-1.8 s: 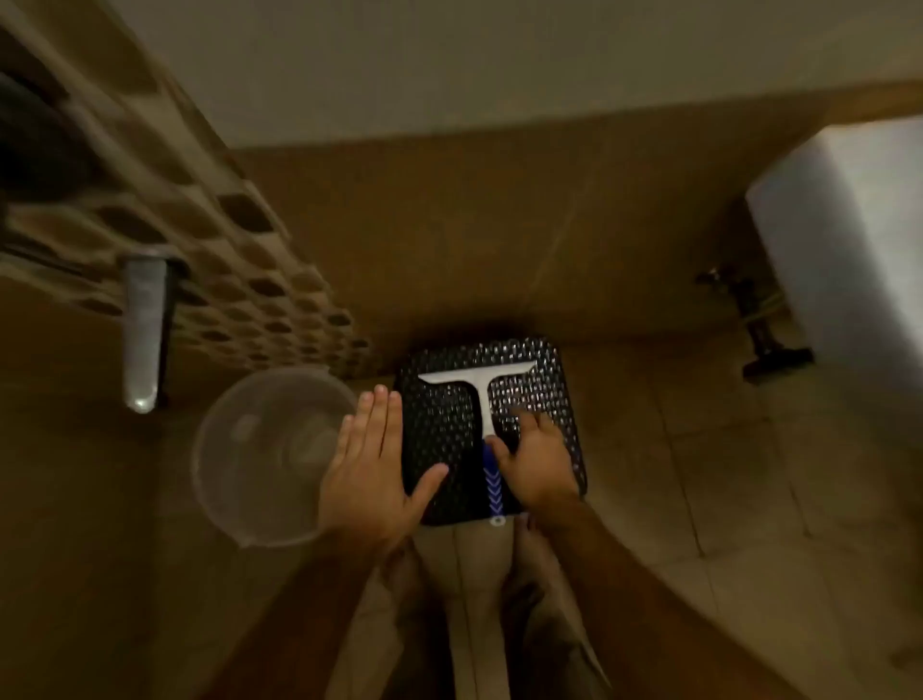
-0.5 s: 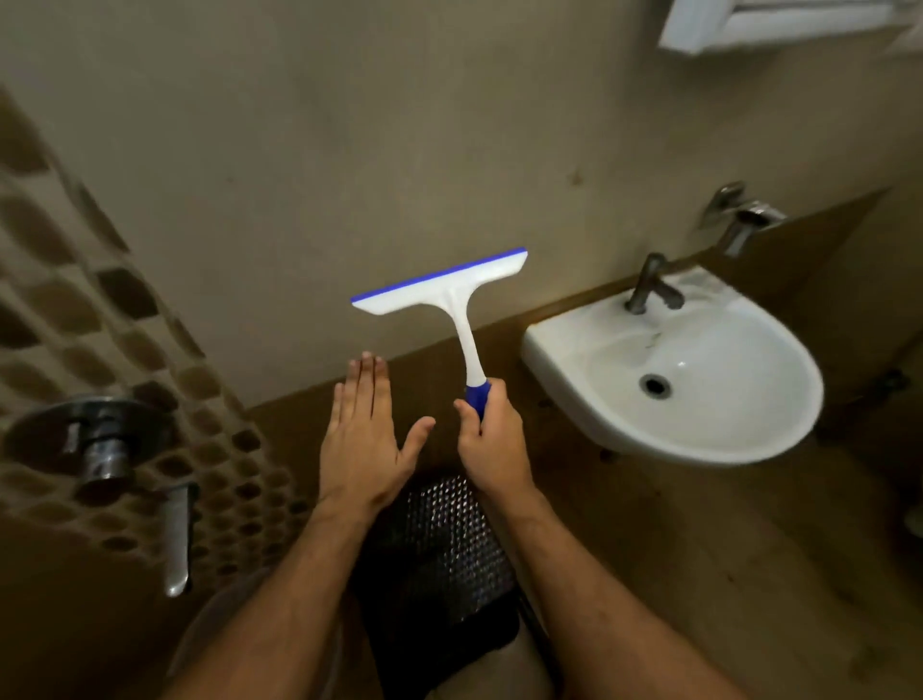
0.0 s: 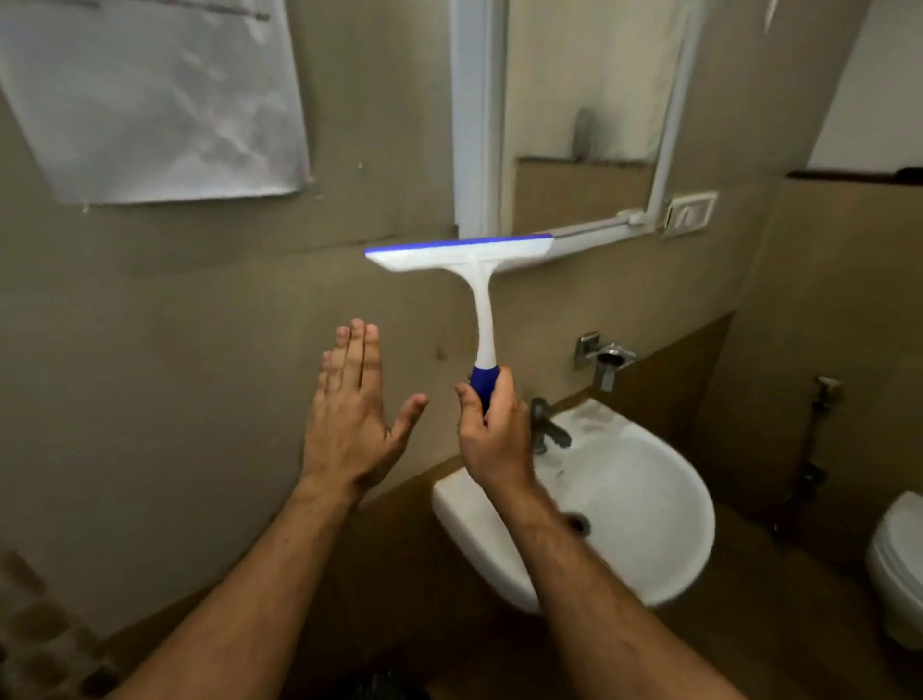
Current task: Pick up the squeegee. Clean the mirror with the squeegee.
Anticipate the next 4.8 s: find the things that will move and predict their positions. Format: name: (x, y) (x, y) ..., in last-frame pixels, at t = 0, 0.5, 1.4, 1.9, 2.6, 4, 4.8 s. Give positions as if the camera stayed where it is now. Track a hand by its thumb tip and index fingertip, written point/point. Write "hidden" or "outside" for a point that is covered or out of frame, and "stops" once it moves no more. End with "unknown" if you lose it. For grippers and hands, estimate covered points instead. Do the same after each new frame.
white squeegee with blue handle: (486, 336) (660, 59) outside outside outside outside outside
left hand: (421, 391)/(368, 327) outside outside outside outside outside outside
right hand: (462, 383)/(473, 386) (639, 90)/(629, 102) outside outside outside outside outside/(598, 33)

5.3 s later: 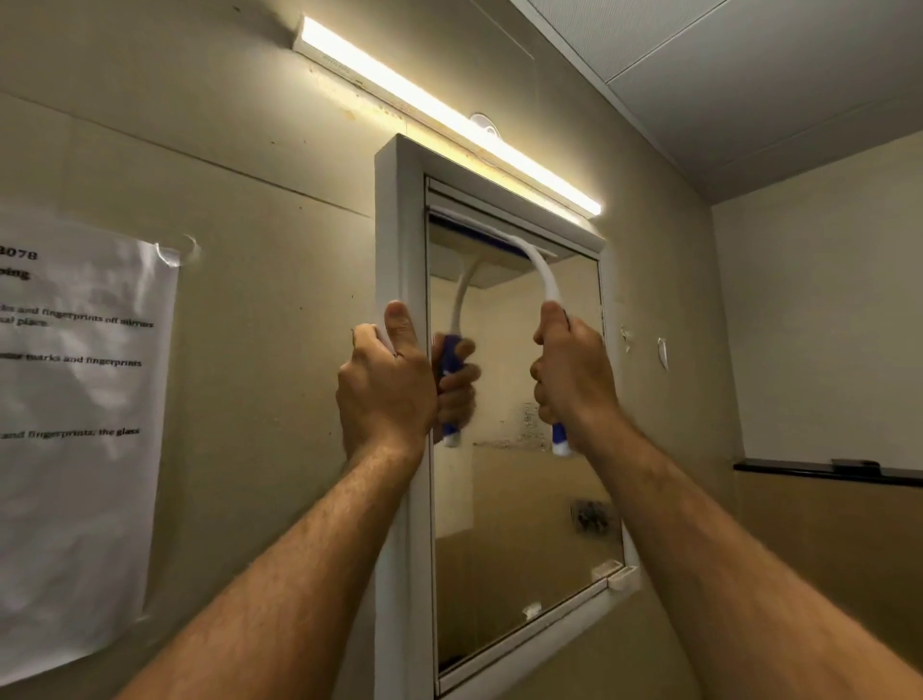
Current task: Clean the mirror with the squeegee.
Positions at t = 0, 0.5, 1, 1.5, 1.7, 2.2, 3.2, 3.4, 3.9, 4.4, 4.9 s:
white squeegee with blue handle: (551, 287) (560, 370) (565, 424) (561, 409) (565, 308) (561, 315) (555, 345) (561, 404) (565, 453) stops
left hand: (391, 302)/(398, 338) (389, 303)/(398, 339) (389, 304)/(398, 341) (391, 299)/(402, 342) (393, 300)/(402, 341) (393, 303)/(399, 344) (396, 304)/(402, 342) (400, 305)/(405, 338) (404, 324)/(409, 357) (404, 331)/(416, 355) (399, 335)/(402, 396)
right hand: (553, 302)/(534, 334) (557, 370)/(541, 407) (558, 440)/(541, 471) (565, 430)/(547, 435) (579, 333)/(548, 359) (571, 338)/(539, 357) (567, 368)/(535, 401) (575, 432)/(543, 466) (581, 486)/(546, 520) (587, 494)/(551, 528) (578, 495)/(550, 529)

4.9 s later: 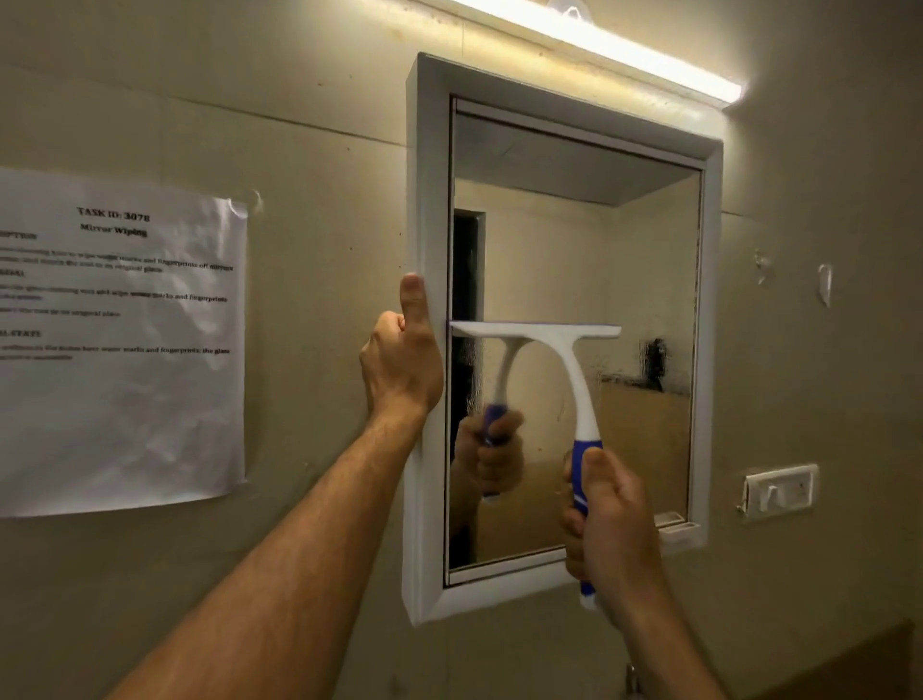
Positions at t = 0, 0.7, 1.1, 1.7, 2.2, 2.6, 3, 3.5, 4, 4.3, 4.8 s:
white squeegee with blue handle: (583, 407) (582, 441) (582, 475) (582, 502) (589, 518) (591, 252) (587, 329) (578, 282) (585, 310) (595, 433) (589, 453)
left hand: (410, 275)/(425, 333) (409, 281)/(425, 345) (407, 285)/(426, 345) (403, 289)/(426, 345) (401, 292)/(426, 343) (388, 219)/(402, 244) (401, 216)/(433, 260) (399, 219)/(428, 255) (398, 220)/(429, 257) stops
right hand: (588, 445)/(557, 472) (586, 476)/(554, 501) (589, 514)/(557, 536) (589, 532)/(556, 568) (593, 549)/(564, 569) (603, 271)/(570, 315) (603, 348)/(568, 392) (586, 305)/(555, 348) (593, 335)/(563, 381) (599, 453)/(568, 480) (590, 474)/(563, 498)

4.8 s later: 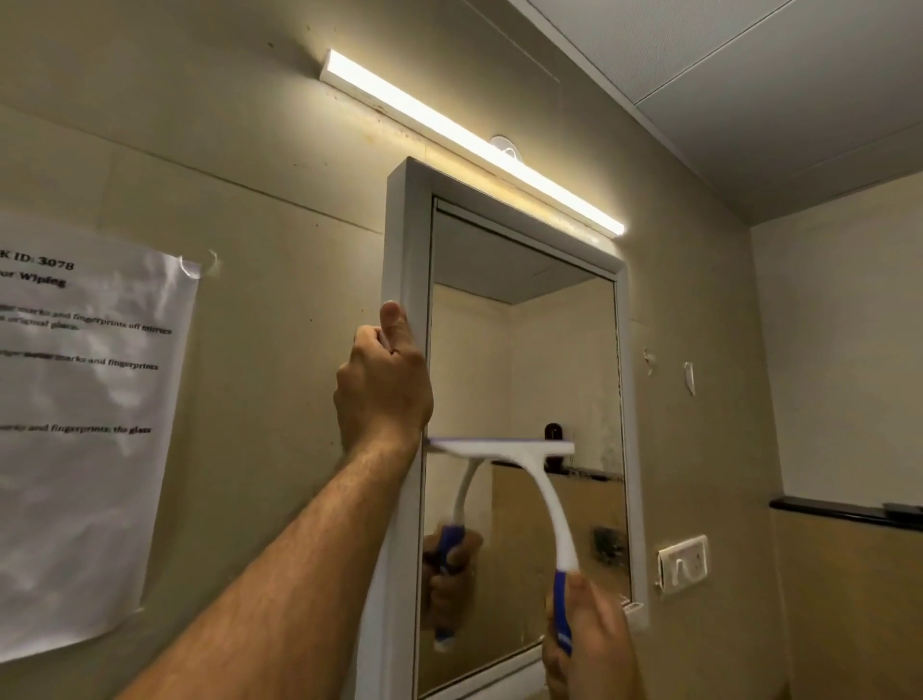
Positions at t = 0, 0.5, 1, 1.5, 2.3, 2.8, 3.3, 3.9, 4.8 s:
white squeegee with blue handle: (562, 533) (561, 534) (562, 564) (571, 576) (571, 678) outside outside outside outside
left hand: (386, 302)/(398, 338) (387, 327)/(385, 368) (380, 421)/(397, 465) (376, 425)/(397, 462) (378, 429)/(395, 463) (377, 427)/(395, 456) (380, 430)/(407, 465) (378, 429)/(407, 459) (386, 429)/(395, 461)
right hand: (567, 555)/(538, 586) (572, 563)/(539, 608) (575, 602)/(544, 651) (590, 614)/(563, 662) outside outside outside outside outside

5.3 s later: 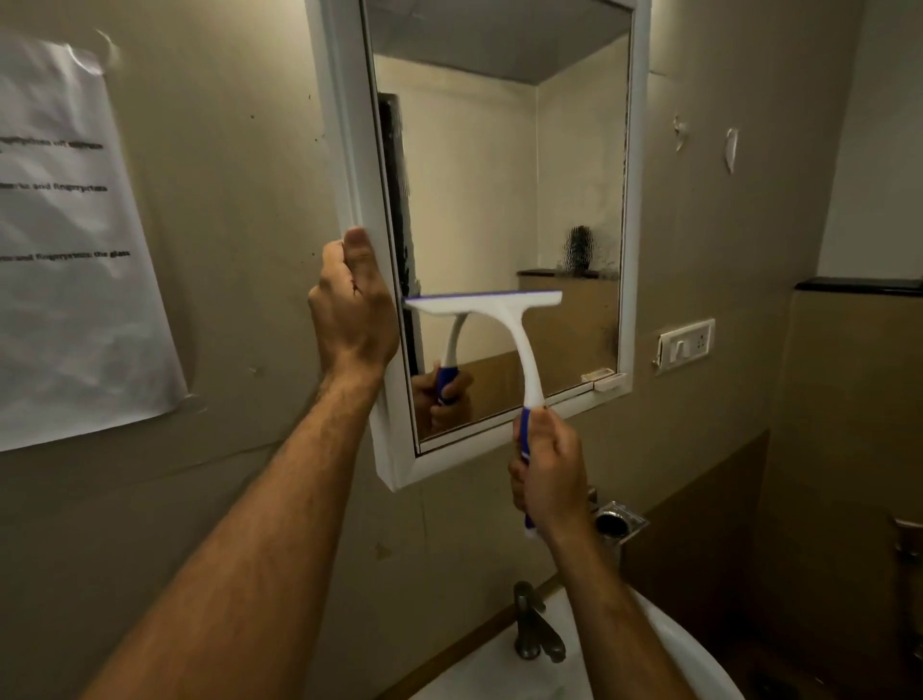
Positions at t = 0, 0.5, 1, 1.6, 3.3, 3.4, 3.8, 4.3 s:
white squeegee with blue handle: (529, 377) (524, 266) (520, 77) (529, 47) (580, 146) (565, 230) (557, 222) (568, 226)
left hand: (348, 230)/(368, 266) (350, 231)/(370, 265) (351, 227)/(374, 258) (312, 16)/(323, 56) unknown
right hand: (536, 410)/(511, 433) (529, 295)/(500, 329) (530, 107)/(500, 157) (536, 77)/(507, 131) (589, 167)/(560, 212) (572, 251)/(546, 290) (568, 247)/(539, 285) (575, 253)/(548, 286)

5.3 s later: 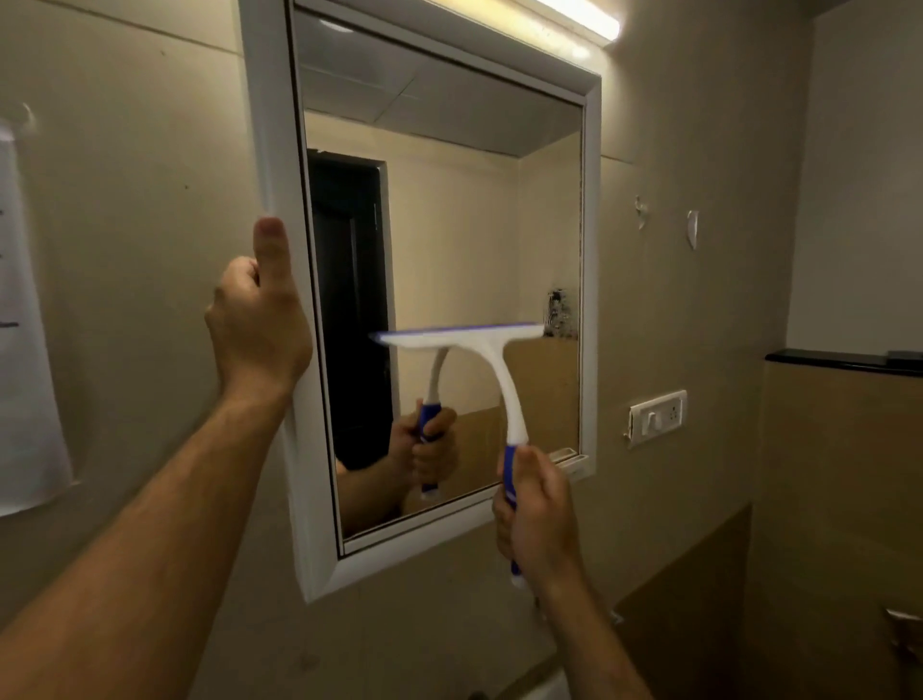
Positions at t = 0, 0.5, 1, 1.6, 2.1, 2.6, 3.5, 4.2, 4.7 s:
white squeegee with blue handle: (513, 413) (503, 496) (479, 539) (474, 552) (480, 565) (475, 583) (454, 269) (475, 257) (470, 305)
left hand: (266, 220)/(289, 288) (264, 274)/(294, 317) (261, 280)/(291, 314) (262, 283)/(290, 314) (261, 281)/(290, 312) (263, 285)/(289, 315) (262, 281)/(291, 318) (249, 178)/(282, 221) (249, 156)/(287, 186)
right hand: (519, 448)/(493, 471) (506, 523)/(487, 558) (485, 575)/(465, 605) (474, 593)/(461, 622) (479, 607)/(469, 637) (472, 626)/(456, 653) (462, 295)/(429, 334) (487, 283)/(456, 328) (481, 331)/(454, 371)

